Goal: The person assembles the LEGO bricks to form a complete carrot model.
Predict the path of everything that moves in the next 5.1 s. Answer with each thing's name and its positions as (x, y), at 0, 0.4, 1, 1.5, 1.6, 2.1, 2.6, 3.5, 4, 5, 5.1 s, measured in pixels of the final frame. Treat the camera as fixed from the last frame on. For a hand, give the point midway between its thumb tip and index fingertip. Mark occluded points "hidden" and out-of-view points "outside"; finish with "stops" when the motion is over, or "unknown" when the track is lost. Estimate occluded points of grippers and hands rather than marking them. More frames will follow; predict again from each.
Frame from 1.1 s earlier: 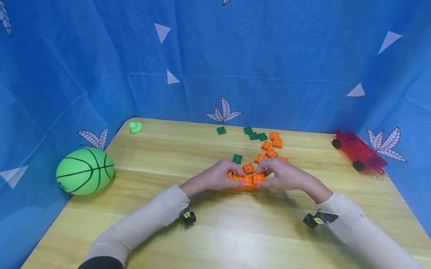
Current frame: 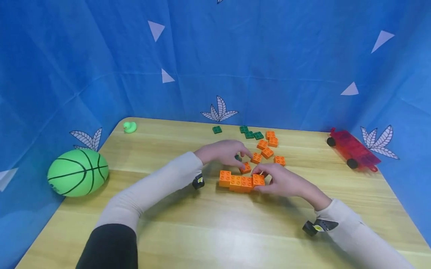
orange square LEGO brick: (245, 167) (240, 166) (237, 162) (234, 163) (234, 166) (232, 173) stops
left hand: (250, 164) (243, 167) (241, 164) (238, 164) (238, 167) (236, 175) (234, 176) (232, 178) stops
right hand: (254, 182) (253, 182) (253, 182) (249, 181) (249, 181) (243, 182) (243, 181) (241, 179) (242, 179) (256, 157) (255, 158)

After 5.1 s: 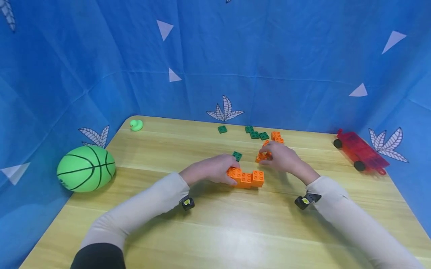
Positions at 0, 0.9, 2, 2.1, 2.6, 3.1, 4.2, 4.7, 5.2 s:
orange square LEGO brick: (235, 173) (235, 173) (236, 173) (236, 173) (236, 174) (236, 173) (237, 173) (237, 173) (246, 173)
orange square LEGO brick: (261, 158) (260, 156) (249, 172) (249, 172) (247, 174) (247, 174) (247, 174) (248, 174) (257, 174)
left hand: (238, 180) (238, 180) (238, 181) (237, 181) (238, 181) (238, 180) (238, 180) (239, 180) (249, 177)
right hand: (260, 158) (256, 157) (247, 173) (246, 173) (245, 177) (246, 176) (245, 178) (246, 177) (254, 177)

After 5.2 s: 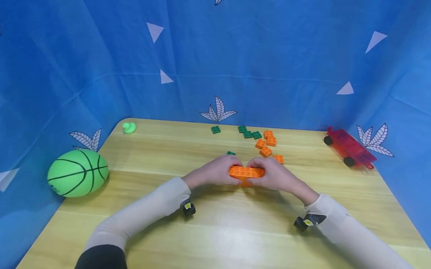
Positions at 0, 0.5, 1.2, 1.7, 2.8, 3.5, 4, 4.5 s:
orange LEGO carrot assembly: (245, 177) (245, 177) (240, 175) (238, 174) stops
orange square LEGO brick: (279, 159) (279, 159) (276, 159) (261, 159) (227, 166) stops
left hand: (243, 176) (242, 176) (237, 176) stops
right hand: (248, 176) (271, 154) (274, 161) (260, 160) (227, 169) stops

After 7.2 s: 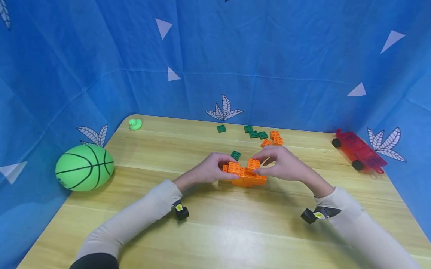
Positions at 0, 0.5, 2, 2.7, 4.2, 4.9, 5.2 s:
orange square LEGO brick: (254, 164) (247, 169) stops
right hand: (254, 166) (247, 170) (245, 171) (245, 171) (284, 140) (277, 143) (277, 143)

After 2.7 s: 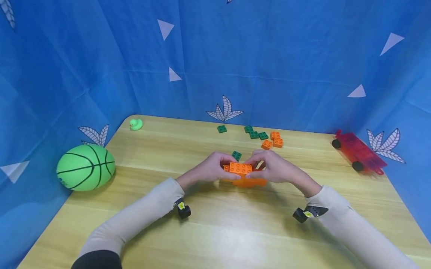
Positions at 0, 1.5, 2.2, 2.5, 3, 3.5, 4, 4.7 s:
orange square LEGO brick: (278, 143) (278, 143) (277, 144) (278, 144) (270, 149) (263, 165) (260, 169) (259, 170)
right hand: (245, 172) (284, 140) (277, 144) (277, 144) (268, 150) (261, 167) (257, 171) (257, 173)

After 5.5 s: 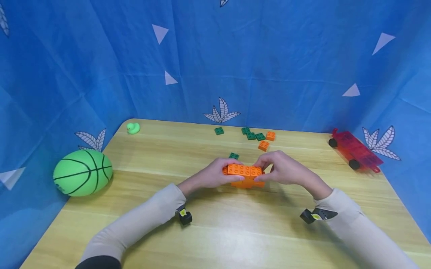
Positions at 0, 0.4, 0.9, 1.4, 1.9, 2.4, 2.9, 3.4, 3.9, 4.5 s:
orange square LEGO brick: (263, 146) (263, 146) (263, 146) (263, 146) (263, 146) (263, 146) (263, 145) (263, 147) (258, 151) (251, 158)
right hand: (255, 175) (256, 176) (256, 177) (255, 177) (254, 177) (261, 154) (264, 145) (263, 147) (258, 152) (251, 160)

